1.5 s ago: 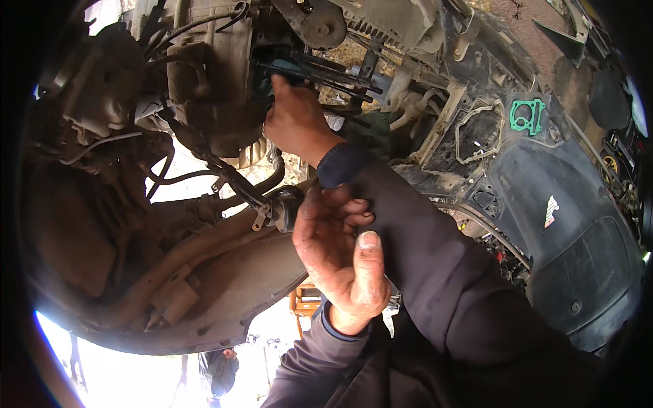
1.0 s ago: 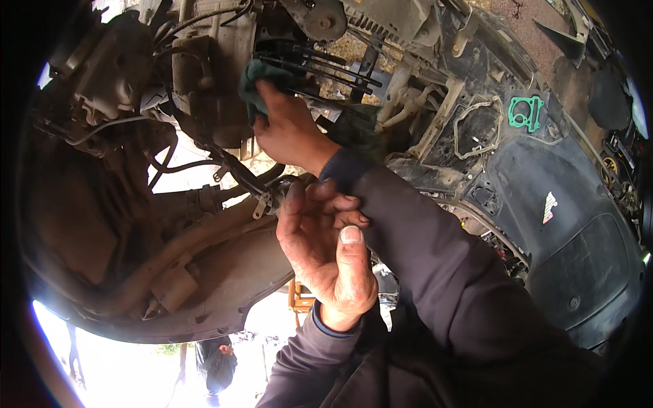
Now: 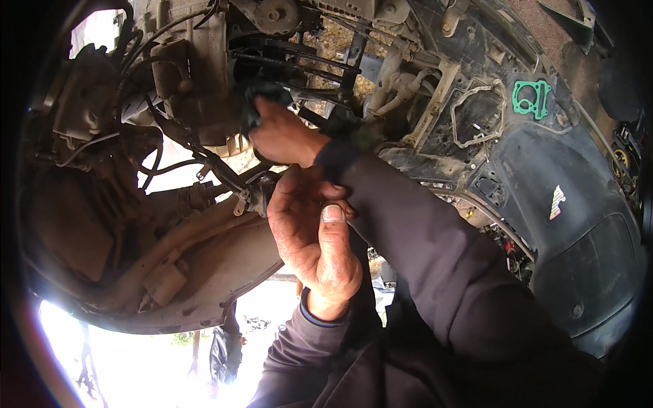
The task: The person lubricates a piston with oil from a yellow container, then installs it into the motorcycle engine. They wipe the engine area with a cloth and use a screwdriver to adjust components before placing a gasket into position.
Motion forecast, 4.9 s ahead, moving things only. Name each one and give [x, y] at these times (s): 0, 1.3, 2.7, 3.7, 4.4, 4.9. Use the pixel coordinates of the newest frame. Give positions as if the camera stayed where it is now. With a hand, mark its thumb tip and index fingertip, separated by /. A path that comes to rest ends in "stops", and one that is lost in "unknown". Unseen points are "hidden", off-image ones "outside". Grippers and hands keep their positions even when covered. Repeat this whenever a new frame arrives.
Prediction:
green cloth rag: [260, 99] [259, 84] [303, 56] [291, 83] [291, 88] [325, 45]
left hand: [329, 212]/[290, 168] [317, 236]/[273, 187] [300, 67]/[292, 56] [256, 29]/[258, 23] [273, 50]/[265, 41] [306, 54]/[300, 42]
right hand: [259, 141]/[249, 125] [265, 117]/[268, 93] [302, 75]/[302, 64] [282, 46]/[283, 42] [281, 50]/[277, 48] [322, 63]/[319, 46]

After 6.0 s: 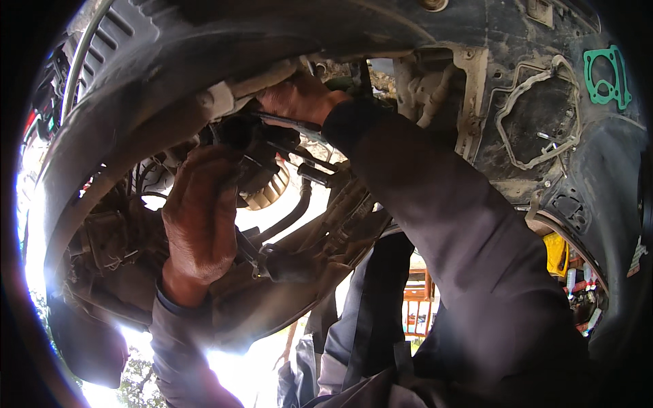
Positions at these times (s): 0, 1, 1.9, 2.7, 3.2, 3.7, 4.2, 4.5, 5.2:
green cloth rag: [337, 84] [283, 86] [363, 121] [515, 206] [507, 196] [549, 216] stops
left hand: [223, 185]/[233, 161] [224, 183]/[232, 158] [203, 182]/[207, 152] [241, 145]/[252, 119] [255, 141]/[273, 113] [358, 238]/[373, 210] [417, 267]/[426, 246] [458, 283]/[466, 266] [461, 294]/[464, 285]
right hand: [247, 102]/[241, 91] [278, 84]/[279, 79] [384, 139]/[388, 124] [572, 242]/[572, 232] [580, 221]/[582, 212] [528, 277]/[530, 273] [478, 272]/[477, 269] [441, 282]/[437, 280] [460, 270]/[457, 270]

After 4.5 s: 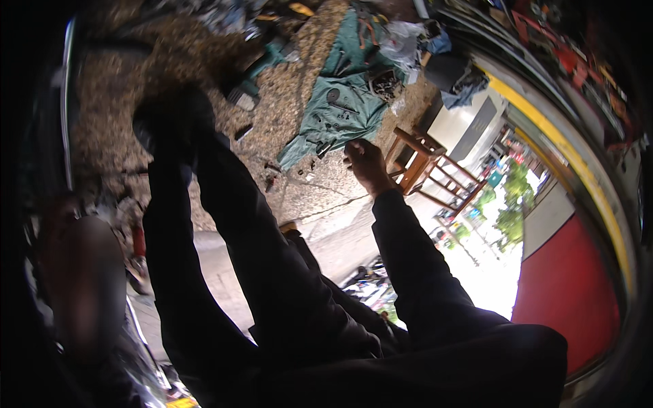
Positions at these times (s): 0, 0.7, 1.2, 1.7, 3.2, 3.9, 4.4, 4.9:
grey-blue patterned rag: [219, 12] [219, 12] outside [266, 35] [247, 159] [224, 120] stops
black and red utility knife: hidden hidden hidden hidden hidden [256, 9] [245, 5] [97, 312]
left hand: [84, 226]/[79, 199] [264, 156]/[246, 141] [188, 2]/outside [199, 160]/[174, 145] [265, 210]/[241, 190] [259, 149]/[245, 142] [217, 159]/[194, 154] [106, 330]/[106, 333]
right hand: [346, 147]/[344, 150] [374, 104]/[374, 108] [356, 107]/[353, 107] [239, 87]/[220, 67] [276, 160]/[274, 143] [256, 13]/outside [229, 13]/[234, 4] [104, 307]/[95, 284]

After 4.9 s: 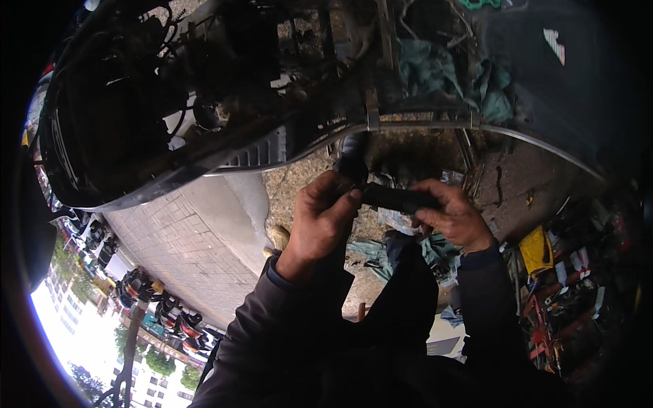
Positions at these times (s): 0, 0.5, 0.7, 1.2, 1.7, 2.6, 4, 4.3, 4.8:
black and red utility knife: [396, 199] [301, 137] [278, 99] [266, 79] [273, 77] [279, 76] stops
left hand: [357, 195]/[355, 196] [278, 106]/[273, 118] [259, 73]/[254, 85] [254, 64]/[258, 67] [254, 57]/[258, 57] [247, 57]/[252, 54] [254, 53]/[255, 49] stops
right hand: [415, 215]/[409, 197] [306, 163]/[324, 131] [270, 119]/[269, 73] [265, 79]/[261, 81] [258, 51]/[251, 56] [257, 55]/[259, 69] [256, 55]/[251, 65] [256, 58]/[251, 65] [255, 61]/[251, 68]

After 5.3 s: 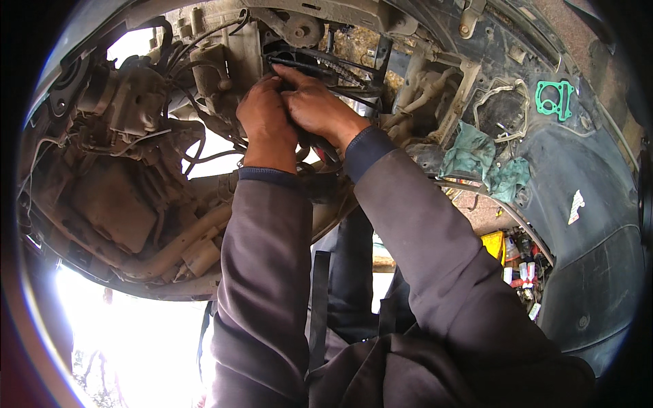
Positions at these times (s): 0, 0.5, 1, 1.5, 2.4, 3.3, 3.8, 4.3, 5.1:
black and red utility knife: [308, 138] [303, 141] [291, 137] [285, 121] [353, 158] [340, 80] [335, 61] [329, 64] [342, 82]
left hand: [273, 81]/[275, 71] [273, 77]/[274, 72] [266, 71]/[270, 68] [264, 55]/[269, 51] [258, 82]/[268, 81] [421, 233]/[422, 215] [415, 203]/[412, 194] [414, 200]/[411, 190] [414, 199]/[409, 188]
right hand: [279, 98]/[275, 71] [275, 91]/[273, 64] [268, 90]/[263, 75] [271, 85]/[268, 83] [333, 146]/[317, 139] [327, 61]/[305, 40] [326, 62]/[304, 38] [319, 58]/[302, 35] [325, 75]/[311, 51]

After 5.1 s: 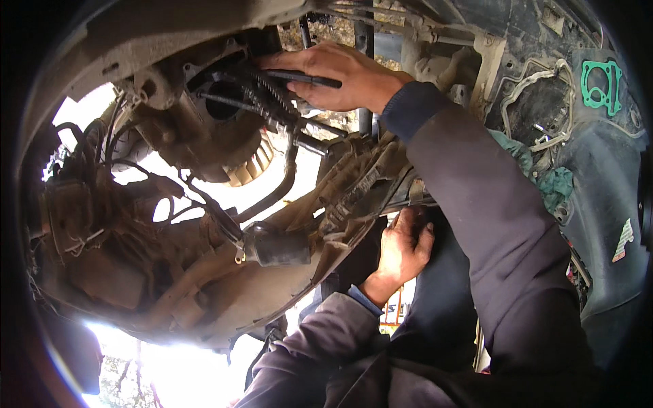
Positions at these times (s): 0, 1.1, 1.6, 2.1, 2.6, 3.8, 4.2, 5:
black and red utility knife: [311, 94] [315, 89] [316, 97] [352, 122] [315, 197] [256, 189] [243, 233] hidden
left hand: [429, 226]/[422, 213] [431, 232]/[425, 215] [429, 229]/[422, 214] [425, 227]/[419, 213] [420, 241]/[415, 224] [409, 230]/[421, 218] [411, 241]/[414, 229] [477, 180]/[466, 168]
right hand: [287, 89]/[260, 64] [305, 103]/[290, 76] [317, 108]/[307, 92] [346, 117]/[317, 88] [259, 176]/[258, 130] [205, 157]/[220, 125] [194, 215]/[194, 170] [523, 207]/[537, 190]

